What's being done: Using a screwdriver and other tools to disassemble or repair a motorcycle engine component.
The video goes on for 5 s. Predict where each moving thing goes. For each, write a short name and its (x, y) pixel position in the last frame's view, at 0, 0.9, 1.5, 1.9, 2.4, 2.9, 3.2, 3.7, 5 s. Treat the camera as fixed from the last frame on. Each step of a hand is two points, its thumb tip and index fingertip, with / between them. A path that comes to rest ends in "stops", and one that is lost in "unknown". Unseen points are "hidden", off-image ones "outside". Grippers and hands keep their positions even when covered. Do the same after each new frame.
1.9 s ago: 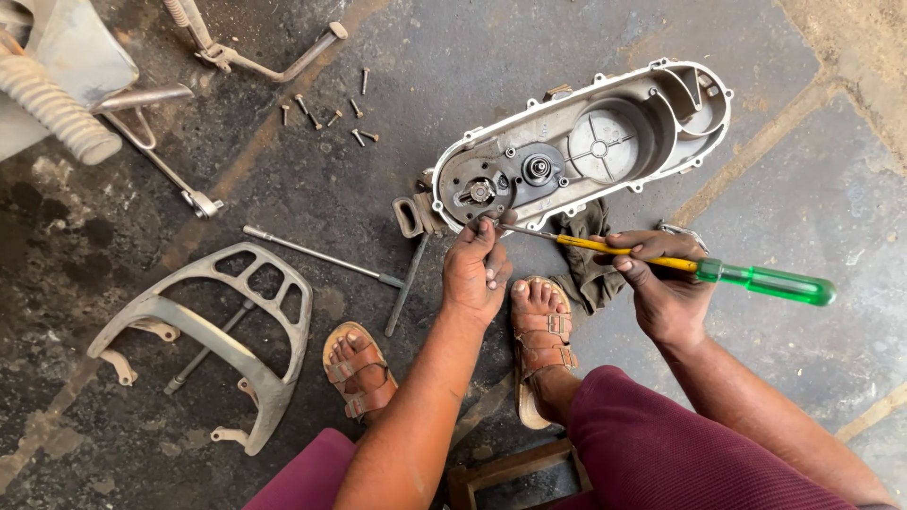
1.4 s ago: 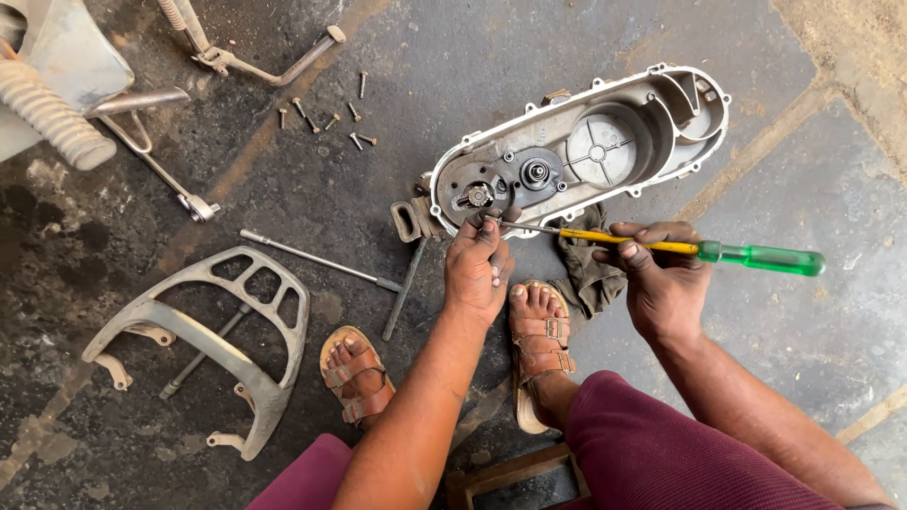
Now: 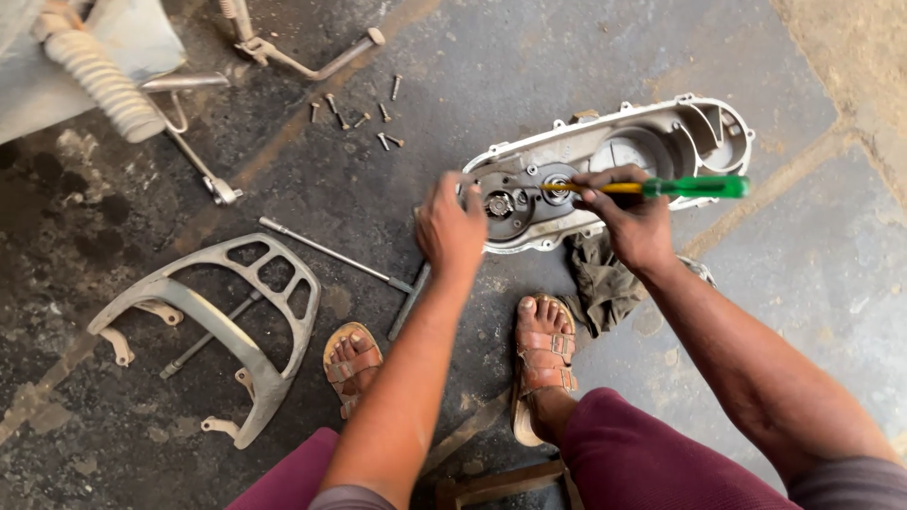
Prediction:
green-handled screwdriver with yellow shaft: (641, 187) (612, 163) (605, 148) (579, 158) (505, 165) (510, 157) (503, 154) (509, 156) (498, 161)
left hand: (480, 190)/(467, 183) (479, 198)/(440, 143) (472, 194)/(437, 140) (473, 192)/(439, 138) (495, 191)/(483, 171) (496, 187)/(488, 168) (496, 186)/(490, 169) (496, 187)/(492, 177) (494, 195)/(488, 185)
right hand: (587, 196)/(594, 187) (564, 174)/(569, 168) (560, 170)/(568, 161) (543, 179)/(549, 170) (501, 192)/(510, 165) (501, 188)/(509, 155) (505, 184)/(510, 158) (519, 192)/(509, 170) (504, 198)/(492, 168)

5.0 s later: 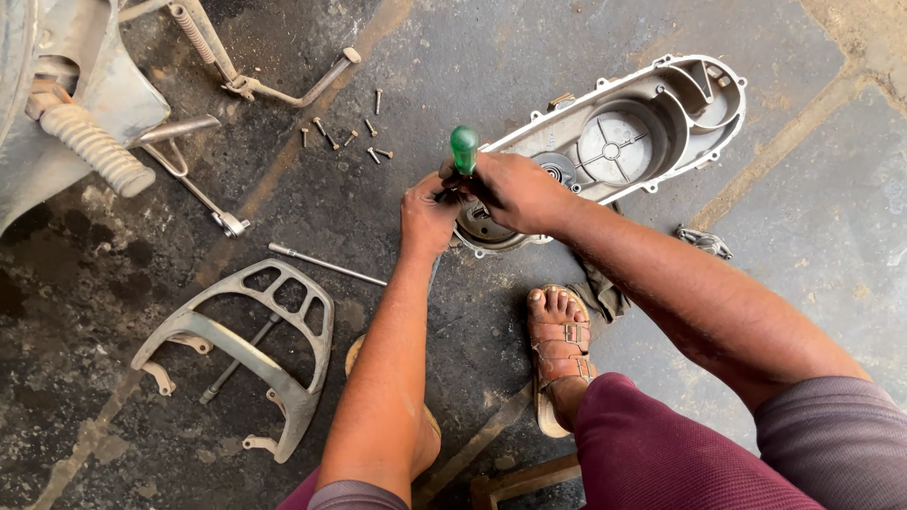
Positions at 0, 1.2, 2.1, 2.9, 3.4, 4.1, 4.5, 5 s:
green-handled screwdriver with yellow shaft: (463, 160) (479, 175) (487, 186) (482, 186) (496, 220) (492, 229) (478, 220) (482, 215)
silver engine transmission cover: (598, 153) (597, 147) (601, 157) (592, 154) (587, 144) (568, 125) stops
left hand: (471, 192)/(465, 183) (477, 199)/(467, 185) (475, 211)/(466, 198) (475, 217)/(453, 187) (465, 225)/(443, 230) (474, 239)/(453, 247) stops
right hand: (469, 198)/(449, 170) (482, 201)/(466, 180) (484, 214)/(476, 192) (488, 210)/(476, 189) (488, 234)/(491, 213) (480, 240)/(474, 231) (487, 238)/(466, 221) (482, 236)/(474, 222)

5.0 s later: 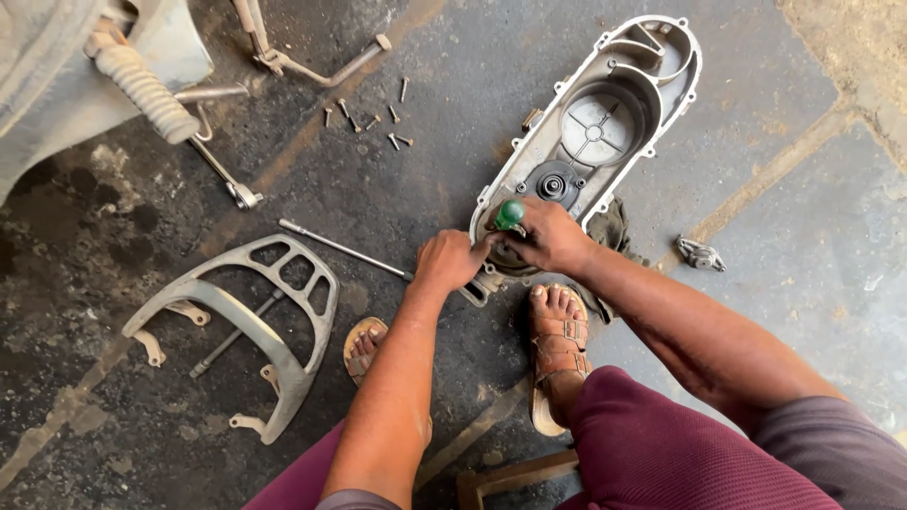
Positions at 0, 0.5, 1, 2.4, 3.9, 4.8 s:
green-handled screwdriver with yellow shaft: (505, 221) (502, 219) (642, 196) (663, 230) (539, 285) (561, 323)
left hand: (489, 243)/(465, 253) (479, 238)/(468, 246) (508, 240)/(515, 237) (518, 259)/(514, 253) (529, 278)/(535, 262) (532, 296)/(527, 279)
right hand: (502, 242)/(496, 227) (507, 239)/(498, 226) (603, 218)/(608, 202) (617, 251)/(627, 234) (549, 296)/(536, 275) (559, 319)/(544, 302)

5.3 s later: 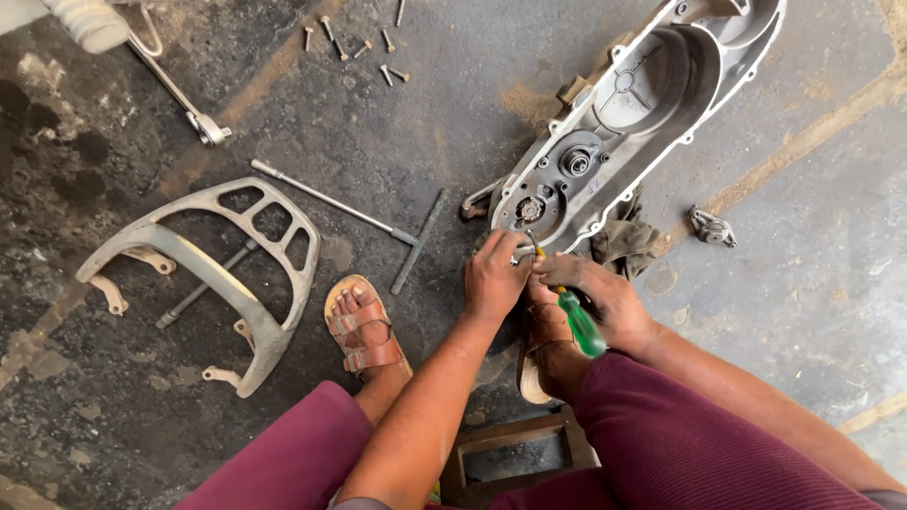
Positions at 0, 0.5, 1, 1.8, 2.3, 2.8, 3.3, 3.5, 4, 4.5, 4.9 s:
green-handled screwdriver with yellow shaft: (563, 295) (563, 294) (569, 299) (578, 289) (577, 294) (585, 280) (574, 280) (587, 297) (580, 304) (583, 288) (594, 277)
silver engine transmission cover: (631, 116) (637, 116) (643, 120) (642, 124) (647, 129) (656, 118) (646, 177) (653, 181) (652, 197) (668, 190) (669, 182)
left hand: (534, 256)/(523, 239) (531, 254)/(519, 234) (532, 254)/(519, 233) (531, 252)/(525, 229) (555, 274)/(561, 263) (550, 259)/(554, 259) (571, 251)/(577, 255) (591, 257)/(592, 265) (582, 267)/(589, 274) (581, 249)/(586, 258) (589, 239)/(595, 248)
right hand: (556, 308)/(547, 279) (557, 299)/(547, 278) (558, 302)/(543, 281) (601, 344)/(579, 342) (597, 362)/(563, 348) (622, 332)/(605, 290) (573, 322)/(567, 294) (579, 317)/(594, 346) (574, 323)/(590, 346) (575, 336)/(591, 320) (590, 305)/(616, 307)

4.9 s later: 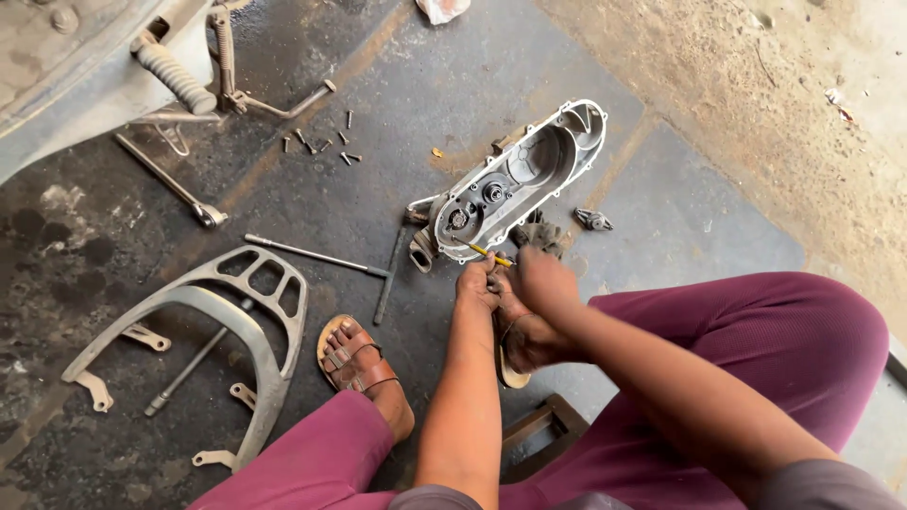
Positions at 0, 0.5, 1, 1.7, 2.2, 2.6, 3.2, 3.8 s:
green-handled screwdriver with yellow shaft: (505, 262) (489, 251) (474, 248) (473, 248) (477, 246) (478, 244) (474, 240) (486, 232)
silver engine transmission cover: (519, 180) (532, 186) (541, 199) (554, 205) (553, 209) (556, 205) stops
left hand: (490, 252)/(497, 256) (481, 239)/(485, 243) (467, 228)/(477, 233) (465, 227)/(475, 234) (468, 227)/(483, 235) (470, 221)/(489, 231) (466, 216)/(483, 226) (478, 212)/(498, 222)
right hand: (511, 261)/(527, 259) (502, 280)/(501, 255) (486, 282)/(478, 254) (480, 275)/(493, 274) (483, 275)/(494, 270) (485, 278)/(487, 265) (477, 280)/(485, 269) (494, 264)/(505, 261)

